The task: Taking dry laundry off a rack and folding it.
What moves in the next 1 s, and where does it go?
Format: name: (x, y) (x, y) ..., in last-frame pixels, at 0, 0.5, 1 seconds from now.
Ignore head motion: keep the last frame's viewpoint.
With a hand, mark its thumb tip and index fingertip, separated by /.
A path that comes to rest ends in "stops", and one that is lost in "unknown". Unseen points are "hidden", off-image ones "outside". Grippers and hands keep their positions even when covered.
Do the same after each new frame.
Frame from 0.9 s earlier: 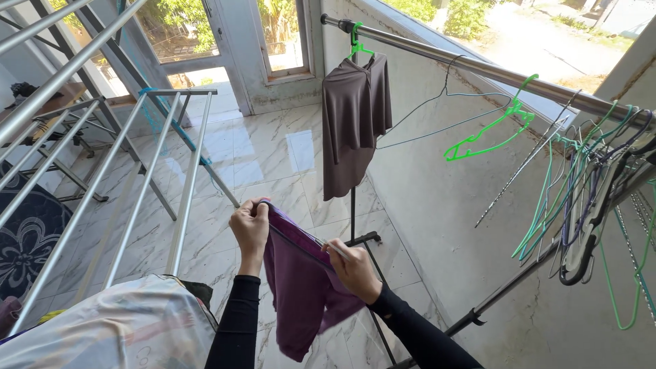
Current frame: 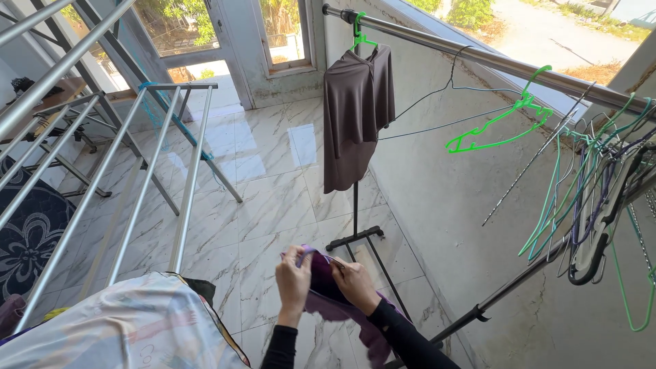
purple garment: (333, 297) (340, 327) (332, 300)
silver wire hanger: (330, 260) (342, 281) hidden
left hand: (311, 250)/(305, 252) (306, 260)/(303, 261) (321, 261)/(318, 259)
right hand: (331, 265)/(330, 260) (350, 286)/(352, 288) (356, 284)/(353, 289)

